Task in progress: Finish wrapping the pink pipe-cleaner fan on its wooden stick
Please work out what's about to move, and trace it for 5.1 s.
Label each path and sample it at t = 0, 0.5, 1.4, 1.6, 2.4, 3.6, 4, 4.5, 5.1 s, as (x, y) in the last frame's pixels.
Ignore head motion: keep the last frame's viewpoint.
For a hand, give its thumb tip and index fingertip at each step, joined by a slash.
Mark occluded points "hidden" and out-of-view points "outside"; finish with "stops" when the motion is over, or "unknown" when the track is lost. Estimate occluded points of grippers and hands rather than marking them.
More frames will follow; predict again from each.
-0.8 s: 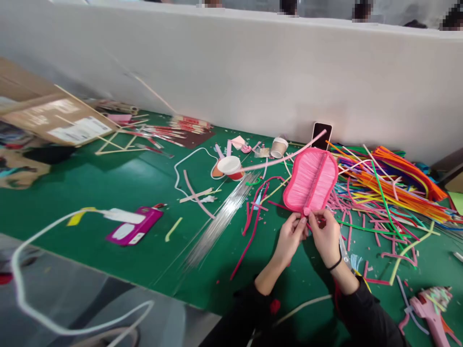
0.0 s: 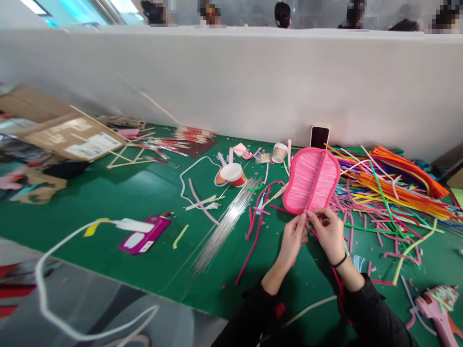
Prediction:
pink pipe-cleaner fan: (312, 181) (313, 183) (315, 185) (316, 189) (313, 202) stops
light pink pipe cleaner: (289, 154) (291, 156) (292, 156) (294, 162) (282, 212) (284, 212) stops
left hand: (305, 213)/(305, 228) (308, 215)/(307, 230) (310, 213)/(307, 232) (308, 217)/(311, 233) (314, 227)/(309, 241) (330, 217)/(328, 220) (334, 216)/(331, 222) (327, 216)/(325, 223) (330, 219)/(327, 226)
right hand: (309, 211)/(310, 215) (309, 211)/(311, 217) (315, 214)/(313, 217) (316, 215)/(314, 218) (313, 221)/(312, 225) unknown

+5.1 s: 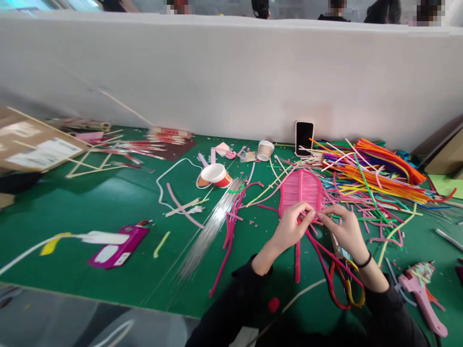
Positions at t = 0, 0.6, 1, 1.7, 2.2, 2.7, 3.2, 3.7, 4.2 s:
pink pipe-cleaner fan: (301, 194) (301, 194) (301, 194) (301, 194) (301, 194) (301, 194) (301, 191) (302, 190) (292, 186)
left hand: (316, 211)/(314, 219) (318, 227)/(314, 230) (312, 210)/(310, 216) (313, 218)/(309, 223) (311, 208)/(311, 214) (289, 210)/(288, 212) (286, 205)/(282, 207) (300, 210)/(291, 205) (306, 214)/(300, 202)
right hand: (319, 213)/(318, 216) (316, 223)/(318, 229) (316, 213)/(314, 214) (313, 213)/(312, 216) (315, 211)/(314, 213) (309, 216)/(308, 217) (307, 213)/(307, 214) (309, 214)/(312, 220) (313, 214)/(316, 221)

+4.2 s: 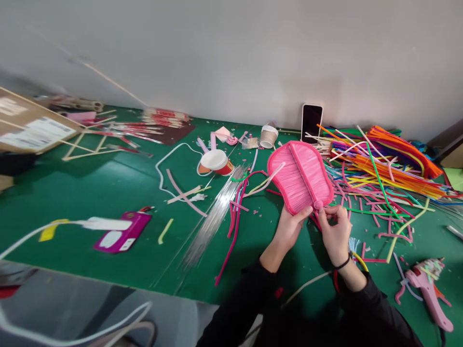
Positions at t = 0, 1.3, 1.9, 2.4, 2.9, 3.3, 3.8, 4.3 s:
pink pipe-cleaner fan: (300, 177) (295, 175) (295, 175) (294, 176) (294, 178) (302, 190) stops
light pink pipe cleaner: (275, 192) (273, 191) hidden hidden hidden (287, 197) (287, 200) (286, 201)
red and yellow scissors: (366, 286) (366, 286) (366, 286) (366, 286) (366, 286) (366, 286) (351, 265) (357, 260)
dark pink pipe cleaner: hidden hidden hidden hidden hidden (333, 247) (333, 247) (348, 245)
left hand: (314, 207)/(307, 193) (310, 202)/(304, 193) (314, 204)/(305, 192) (310, 202)/(302, 197) (302, 195)/(301, 193) (298, 205)/(287, 208) (321, 219)/(318, 213) (323, 216)/(319, 209)
right hand: (320, 207)/(323, 215) (319, 204)/(318, 201) (317, 206)/(315, 202) (313, 206)/(313, 204) (314, 204)/(315, 202) (323, 215)/(322, 204) (343, 250)/(347, 253) (358, 270)/(362, 248)

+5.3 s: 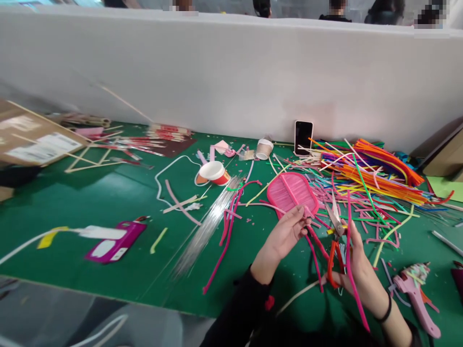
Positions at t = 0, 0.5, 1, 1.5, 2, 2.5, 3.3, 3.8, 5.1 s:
light pink pipe cleaner: (278, 208) (281, 211) (282, 211) (282, 211) (281, 211) (278, 210) (280, 211) (279, 211) (287, 216)
red and yellow scissors: (338, 234) (334, 235) (334, 234) (336, 234) (338, 232) (343, 221) (348, 231) stops
dark pink pipe cleaner: (350, 265) (342, 259) (343, 263) (345, 267) (344, 264) (333, 260) stops
left hand: (306, 209)/(305, 212) (318, 216)/(314, 215) (324, 220)/(322, 222) (330, 223)/(327, 225) (327, 217)/(325, 221) (321, 218)/(316, 211) (322, 225)/(311, 225) (320, 219)/(322, 220) (283, 212)/(283, 214)
right hand: (326, 263)/(346, 223) (326, 241)/(334, 230) (329, 239)/(332, 226) (327, 242)/(334, 226) (332, 231)/(336, 226) (346, 225)/(336, 208) (325, 221)/(321, 225) (324, 220)/(320, 222) (315, 225)/(311, 226)

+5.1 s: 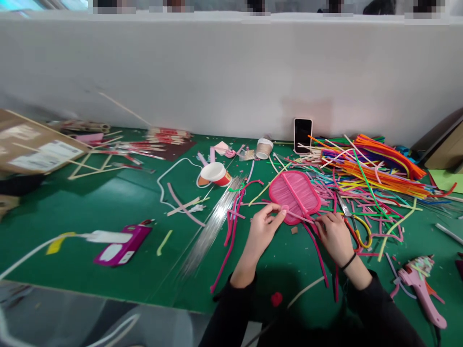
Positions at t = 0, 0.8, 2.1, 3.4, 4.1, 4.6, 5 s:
light pink pipe cleaner: (289, 214) (285, 243) stops
pink hot glue gun: (418, 280) (417, 277) hidden (321, 204) stops
left hand: (286, 210)/(286, 212) (293, 213)/(292, 218) (278, 200)/(277, 206) stops
right hand: (318, 221)/(314, 223) (414, 291)/(424, 285) unknown

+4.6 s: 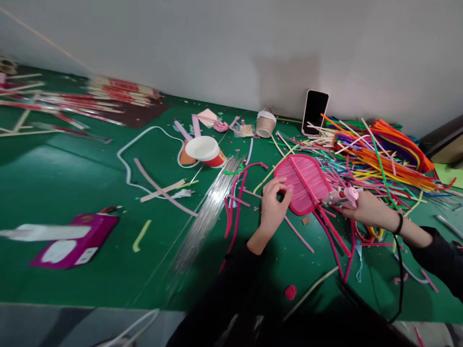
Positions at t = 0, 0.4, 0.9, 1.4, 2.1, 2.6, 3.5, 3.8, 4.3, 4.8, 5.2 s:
pink hot glue gun: (344, 197) (342, 197) (341, 197) (344, 195) (364, 239) (415, 267) (419, 269) stops
left hand: (289, 188)/(288, 194) (289, 188)/(288, 194) (290, 188)/(288, 194) (289, 188)/(288, 194) (300, 197)/(300, 200) (310, 205)/(309, 207) (312, 209)/(310, 212) (296, 195)/(299, 195) stops
right hand: (342, 209)/(339, 205) (340, 208)/(339, 207) (340, 209)/(340, 209) (342, 207)/(343, 207) (376, 243)/(368, 234) (418, 279)/(417, 268) (319, 211)/(314, 207) (322, 203)/(321, 202) (316, 205)/(316, 201) stops

